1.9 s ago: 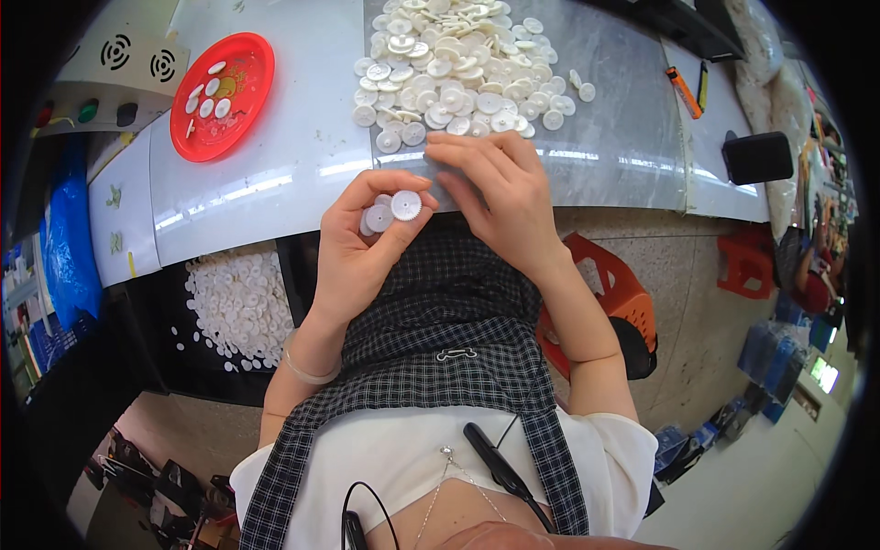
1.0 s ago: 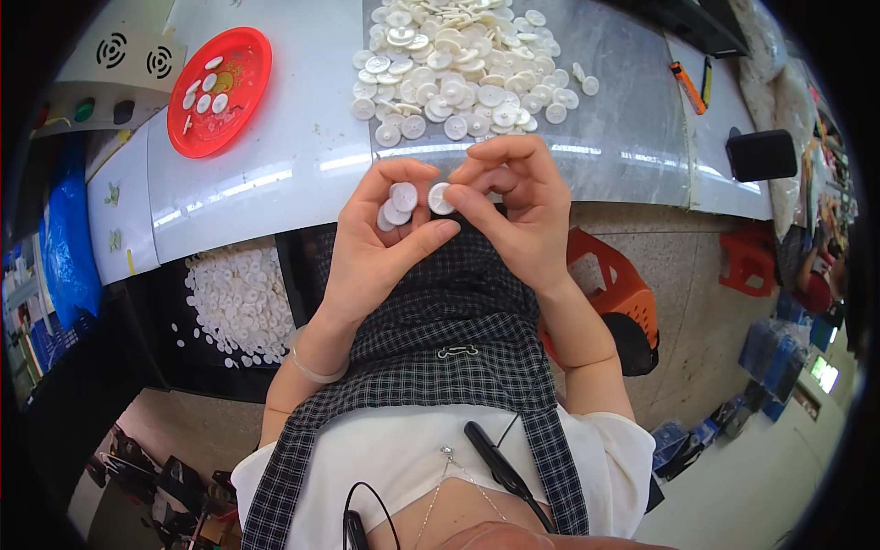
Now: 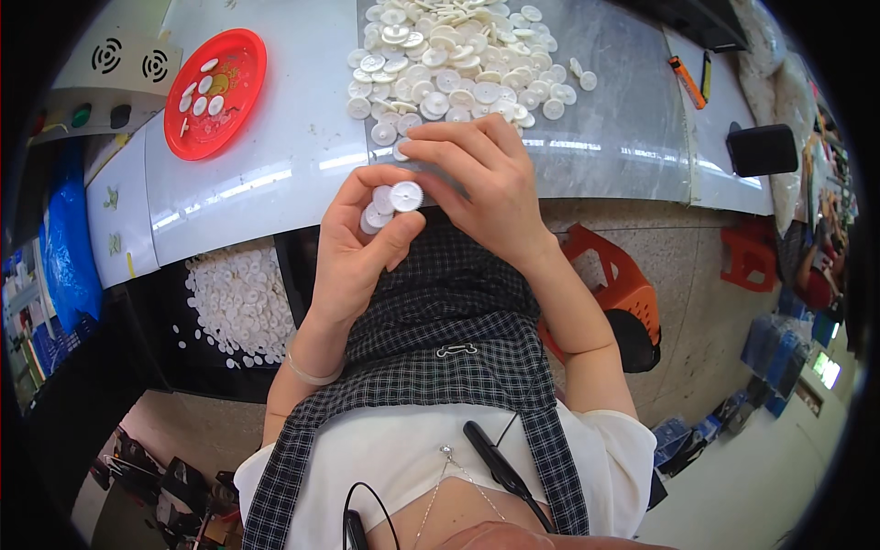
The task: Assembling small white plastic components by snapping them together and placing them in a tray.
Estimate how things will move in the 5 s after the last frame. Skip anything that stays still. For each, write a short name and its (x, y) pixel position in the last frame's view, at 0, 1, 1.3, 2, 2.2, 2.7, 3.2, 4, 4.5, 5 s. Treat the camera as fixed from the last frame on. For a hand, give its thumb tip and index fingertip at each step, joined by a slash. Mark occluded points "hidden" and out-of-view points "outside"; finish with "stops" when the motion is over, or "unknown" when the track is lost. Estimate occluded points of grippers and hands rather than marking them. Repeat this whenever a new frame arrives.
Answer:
handful of white plastic gears: (381, 209) (385, 225) (388, 223) (369, 231) (383, 236) (390, 231) (388, 236) (395, 218) (369, 219) (381, 208)
white plastic gear: (403, 150) (397, 194) (398, 191) hidden hidden hidden hidden hidden hidden hidden
white plastic gear: hidden (465, 140) (460, 144) (446, 154) (442, 157) (432, 206) (434, 211) (396, 203) hidden hidden
white plastic gear: hidden hidden hidden hidden hidden (474, 142) (465, 165) (451, 205) (415, 202) (390, 201)
white plastic gear: hidden hidden hidden hidden hidden (439, 128) (439, 128) (439, 128) (447, 146) (455, 162)
left hand: (419, 219)/(410, 181) (362, 188)/(424, 184) (365, 186)/(426, 181) (351, 179)/(378, 200) (385, 181)/(409, 185) (445, 227)/(424, 182) (447, 229)/(424, 196) (433, 234)/(430, 194) (431, 226)/(413, 192) (414, 225)/(400, 186)
right hand: (426, 174)/(414, 150) (459, 165)/(477, 131) (465, 162)/(469, 148) (450, 163)/(454, 152) (455, 169)/(460, 159) (446, 203)/(455, 180) (474, 163)/(477, 146) (449, 216)/(474, 191) (448, 169)/(434, 144) (451, 171)/(455, 155)

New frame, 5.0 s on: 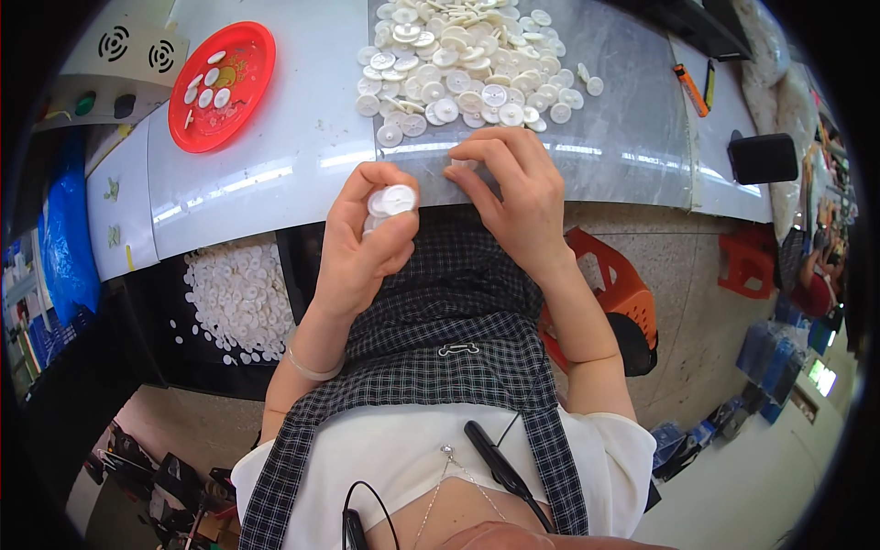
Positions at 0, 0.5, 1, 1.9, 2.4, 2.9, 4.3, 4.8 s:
handful of white plastic gears: (388, 206) (389, 216) (381, 217) (385, 217) (385, 226) (387, 236) (364, 221) (366, 220)
white plastic gear: (462, 162) (437, 208) (420, 209) hidden hidden hidden hidden hidden
white plastic gear: hidden hidden (451, 154) (429, 203) hidden hidden hidden hidden
white plastic gear: hidden hidden hidden (435, 152) (433, 172) (415, 202) hidden hidden
white plastic gear: hidden hidden (399, 143) (399, 143) (399, 143) (399, 143) (389, 190) (384, 192)
white plastic gear: hidden hidden (369, 144) (369, 144) (369, 144) (369, 144) (369, 144) (405, 155)
left hand: (421, 224)/(407, 185) (447, 237)/(434, 195) (430, 240)/(415, 192) (443, 227)/(422, 188) (379, 185)/(404, 192) (385, 201)/(426, 201) (403, 208)/(391, 169) unknown
right hand: (457, 171)/(462, 155) (440, 216)/(455, 181) (452, 169)/(447, 148) (448, 165)/(445, 141) (440, 195)/(452, 141) (436, 174)/(434, 138) (418, 163)/(423, 141) (411, 174)/(393, 155)

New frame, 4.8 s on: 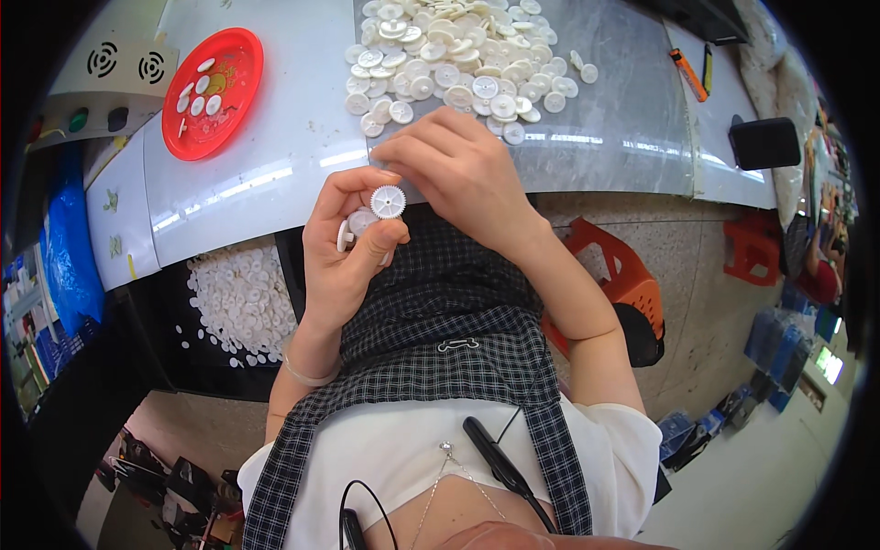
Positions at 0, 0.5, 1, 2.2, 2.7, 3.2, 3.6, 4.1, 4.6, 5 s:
handful of white plastic gears: (360, 219) (361, 218) (371, 224) (375, 216) (347, 220) (335, 224) (333, 231) (374, 226) (364, 227) (285, 210)
white plastic gear: (397, 152) (433, 162) (406, 208) hidden hidden hidden hidden hidden hidden hidden
white plastic gear: hidden hidden hidden (413, 202) (382, 205) hidden hidden hidden hidden hidden
white plastic gear: hidden hidden hidden (346, 143) (350, 144) (355, 160) (359, 172) (407, 197) (394, 195) hidden
white plastic gear: hidden hidden hidden hidden hidden hidden hidden (373, 113) (373, 113) (354, 174)
right hand: (406, 170)/(386, 152) (427, 176)/(427, 151) (426, 195)/(411, 160) (431, 219)/(448, 128) (393, 170)/(361, 140) (381, 157)/(370, 132) (383, 161)/(374, 141) (419, 204)/(439, 112) (427, 178)/(405, 142) (373, 182)/(361, 162)

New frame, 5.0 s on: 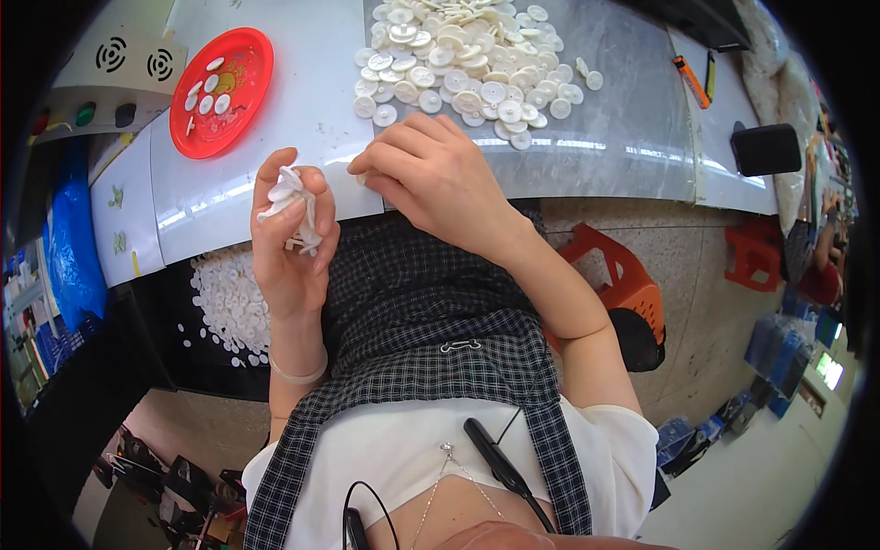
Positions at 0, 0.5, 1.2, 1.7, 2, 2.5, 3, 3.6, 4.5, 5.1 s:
handful of white plastic gears: (294, 209) (362, 214) (317, 246) hidden hidden hidden hidden hidden hidden hidden
white plastic gear: (363, 176) (403, 194) (338, 233) hidden hidden hidden hidden hidden hidden hidden
white plastic gear: hidden hidden hidden hidden (518, 141) (490, 134) (447, 220) (443, 219) (420, 218) (414, 217)
white plastic gear: hidden hidden hidden hidden hidden hidden hidden (499, 162) (494, 192) (458, 223)
left hand: (287, 194)/(290, 152) (414, 211)/(398, 175) (343, 247)/(330, 216) (186, 318)/(190, 295) (289, 266)/(316, 281) (448, 225)/(459, 208) (460, 239)/(444, 196) (460, 243)/(435, 196) (456, 238)/(434, 190) (470, 246)/(452, 206)
right hand: (381, 184)/(370, 164) (415, 174)/(436, 148) (453, 152)/(455, 141) (486, 157)/(492, 147) (556, 136)/(564, 126) (502, 156)/(512, 144) (498, 182)/(504, 155) (496, 127)/(500, 116) (486, 202)/(508, 171) (508, 154)/(516, 134)

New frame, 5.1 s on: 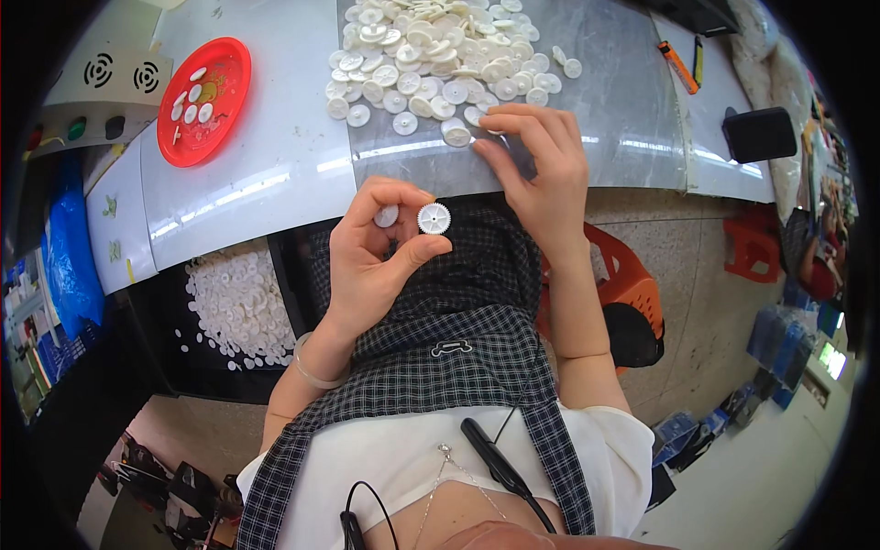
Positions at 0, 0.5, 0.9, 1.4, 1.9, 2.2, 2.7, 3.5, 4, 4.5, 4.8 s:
handful of white plastic gears: hidden hidden (396, 212) (404, 219) (413, 226) (400, 226) (392, 216) (393, 216) (400, 212) (413, 219) (399, 218)
white plastic gear: (495, 126) (487, 144) (431, 204) (409, 200) hidden hidden hidden hidden hidden hidden hidden
white plastic gear: (457, 135) (457, 135) (457, 135) (454, 145) (421, 205) (407, 204) hidden hidden hidden hidden hidden
white plastic gear: hidden hidden hidden hidden (452, 138) (448, 162) (443, 196) (424, 209) (419, 206) hidden hidden
white plastic gear: hidden hidden hidden hidden (468, 115) (468, 115) (468, 115) (458, 156) (452, 181) (432, 214) (422, 214)
left hand: (446, 242)/(427, 202) (441, 237)/(423, 196) (425, 224)/(415, 185) (396, 208)/(407, 175) (393, 197)/(430, 179) (368, 193)/(418, 179) (392, 203)/(410, 188) (433, 230)/(427, 189) (430, 226)/(420, 178) (415, 210)/(445, 205) (411, 216)/(427, 206)
right hand: (485, 147)/(491, 126) (499, 153)/(501, 140) (443, 225)/(457, 202) (460, 163)/(460, 138) (437, 218)/(457, 153) (452, 171)/(448, 153) (459, 213)/(456, 194) (457, 168)/(453, 149) (453, 201)/(460, 154) (461, 182)/(467, 131) (467, 162)/(464, 139)

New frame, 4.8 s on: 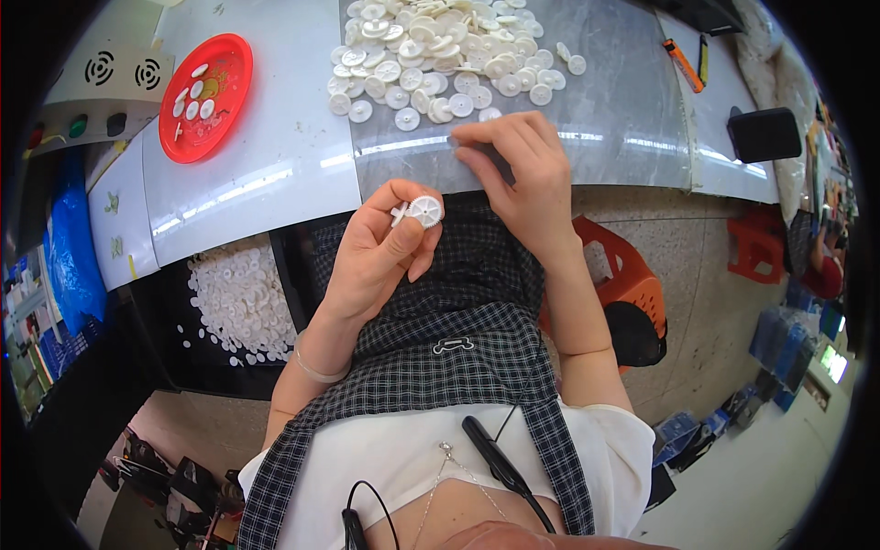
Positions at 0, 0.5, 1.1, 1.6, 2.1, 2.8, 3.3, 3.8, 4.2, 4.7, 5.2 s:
handful of white plastic gears: (401, 214) (390, 249) (398, 240) (403, 242) (404, 229) (375, 245) (382, 230) (376, 229) (386, 233) (392, 234) (391, 246)
white plastic gear: (490, 115) (489, 137) (440, 227) (446, 232) hidden hidden hidden hidden hidden hidden hidden
white plastic gear: hidden hidden hidden (490, 134) (472, 196) (386, 226) hidden hidden hidden hidden hidden
white plastic gear: hidden hidden hidden (430, 174) (430, 174) (420, 185) (425, 221) (417, 220) hidden hidden hidden
white plastic gear: hidden hidden hidden hidden hidden hidden (458, 153) (460, 151) (443, 197) (429, 227) (420, 232)
left hand: (413, 213)/(430, 203) (371, 184)/(402, 214) (460, 254)/(450, 210) (461, 259)/(455, 218) (433, 228)/(441, 204) (386, 222)/(398, 208) (437, 243)/(415, 201) (430, 245)/(415, 204) (406, 232)/(409, 193) (428, 241)/(429, 224) (397, 242)/(417, 245)
right hand: (470, 158)/(468, 136) (482, 145)/(494, 124) (529, 111)/(556, 54) (489, 147)/(492, 116) (464, 226)/(475, 168) (435, 205)/(427, 186) (437, 210)/(453, 176) (463, 162)/(467, 145) (449, 206)/(467, 187) (444, 217)/(455, 191) (472, 160)/(477, 147)

